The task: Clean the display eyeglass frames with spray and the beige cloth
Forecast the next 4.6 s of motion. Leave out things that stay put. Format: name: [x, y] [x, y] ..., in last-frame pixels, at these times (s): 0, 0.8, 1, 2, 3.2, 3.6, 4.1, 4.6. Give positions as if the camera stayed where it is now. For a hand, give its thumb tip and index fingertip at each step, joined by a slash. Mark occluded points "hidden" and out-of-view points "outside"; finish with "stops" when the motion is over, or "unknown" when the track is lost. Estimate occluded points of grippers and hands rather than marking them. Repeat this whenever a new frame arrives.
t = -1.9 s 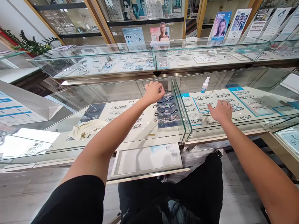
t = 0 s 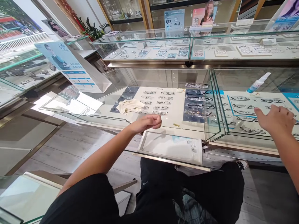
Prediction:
thin brown round eyeglasses: [160, 113] [160, 113] [160, 113] [161, 111] [153, 133] [158, 109] [156, 112] [159, 114]
thin dark wire eyeglasses: [161, 108] [161, 108] [161, 108] [164, 105] [157, 128] [160, 105] [159, 107] [162, 104]
left hand: [159, 123]/[153, 124] [100, 179]/[105, 171] [100, 186]/[105, 176] [132, 135]/[130, 138] [135, 131]/[130, 136] [139, 141]/[136, 134] [141, 141]/[138, 136] [143, 139]/[139, 136]
right hand: [258, 105]/[272, 106] [185, 144]/[184, 145] [166, 143]/[167, 147] [163, 113]/[162, 111] [166, 134]/[167, 135] [166, 110]/[166, 111] [162, 112]/[163, 113] [168, 103]/[163, 103]

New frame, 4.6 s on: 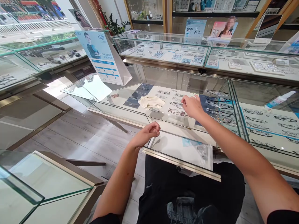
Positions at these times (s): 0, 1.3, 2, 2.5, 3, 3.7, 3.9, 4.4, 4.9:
black-rimmed eyeglasses: hidden hidden [176, 104] [176, 113] [175, 127] [186, 99] [182, 93] [182, 96] [183, 98]
light metal eyeglasses: hidden hidden [178, 101] [177, 111] [176, 126] [187, 97] [183, 91] stops
left hand: [162, 134]/[157, 131] [161, 137]/[162, 135] [159, 139]/[160, 136] [157, 139]/[160, 134] [157, 136]/[158, 131] [159, 132]/[157, 128] [158, 132]/[157, 128] [160, 132]/[157, 128] [160, 131]/[157, 128]

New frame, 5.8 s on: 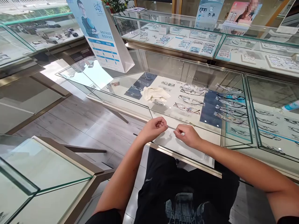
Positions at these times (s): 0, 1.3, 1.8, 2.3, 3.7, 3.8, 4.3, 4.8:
white display drawer with gold front: [185, 148] [185, 148] [185, 148] [185, 148] [185, 143] [185, 142] [186, 136] [181, 131]
left hand: [170, 128]/[165, 128] [163, 123]/[162, 121] [163, 122]/[162, 122] [163, 123]/[163, 123] [174, 147]/[173, 136] [174, 145]/[173, 135] [175, 136]/[175, 127] [175, 131]/[175, 122]

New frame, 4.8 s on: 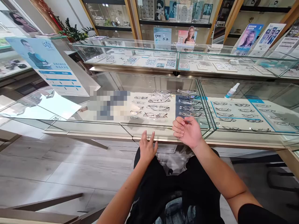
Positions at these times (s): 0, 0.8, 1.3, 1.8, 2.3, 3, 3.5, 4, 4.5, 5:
light metal eyeglasses: [161, 96] [161, 96] [161, 96] [161, 96] [161, 96] [161, 96] [161, 96] [162, 93] [161, 88] [160, 89]
left hand: [156, 141]/[154, 132] [159, 135]/[161, 135] [180, 138]/[184, 139] [180, 140]/[183, 142] [173, 136]/[175, 139] [153, 105]/[150, 110] [158, 99]/[158, 101] [158, 94]/[158, 95] [157, 89]/[157, 89] [156, 90]/[156, 90]
right hand: [183, 118]/[186, 124] [185, 137]/[189, 130] [184, 137]/[192, 138] [187, 142]/[189, 148] [182, 142]/[184, 147] [220, 114]/[221, 114] [219, 114]/[220, 116] stops

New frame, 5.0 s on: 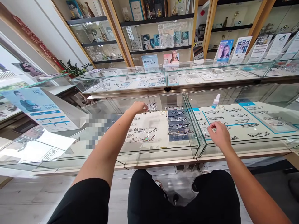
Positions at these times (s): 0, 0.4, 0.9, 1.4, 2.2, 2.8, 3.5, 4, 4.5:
thin brown round eyeglasses: [143, 139] [143, 139] [143, 139] [143, 139] [143, 139] [144, 133] [142, 129] stops
thin dark wire eyeglasses: [145, 130] [145, 130] [145, 130] [144, 123] [143, 131] [144, 122] stops
left hand: [147, 111]/[147, 111] [146, 113]/[147, 114] [146, 127]/[146, 125] [144, 121]/[144, 122] [142, 133]/[141, 133] [158, 135]/[156, 136] [119, 127]/[112, 128] stops
right hand: [210, 127]/[211, 129] [210, 127]/[211, 130] [211, 128]/[212, 130] [211, 128]/[212, 130] [210, 128]/[212, 130] [210, 127]/[211, 130] [179, 107]/[178, 109] [174, 104]/[174, 106] [179, 112]/[179, 113]

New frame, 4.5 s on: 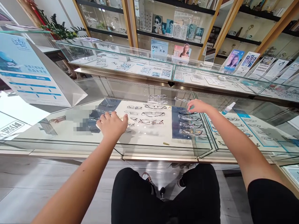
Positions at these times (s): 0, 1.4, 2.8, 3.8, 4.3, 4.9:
rose-gold eyeglasses with tag: [192, 133] [192, 133] [187, 127] [193, 124] [189, 100] [185, 103]
left hand: [126, 115]/[115, 114] [126, 114]/[115, 113] [126, 115]/[116, 113] [125, 114]/[114, 112] [173, 95]/[168, 97] [189, 105]/[184, 106]
right hand: [189, 111]/[188, 112] [190, 122]/[189, 120] [189, 126]/[190, 128] [200, 122]/[197, 124] [194, 100]/[188, 100] [188, 104]/[183, 105]

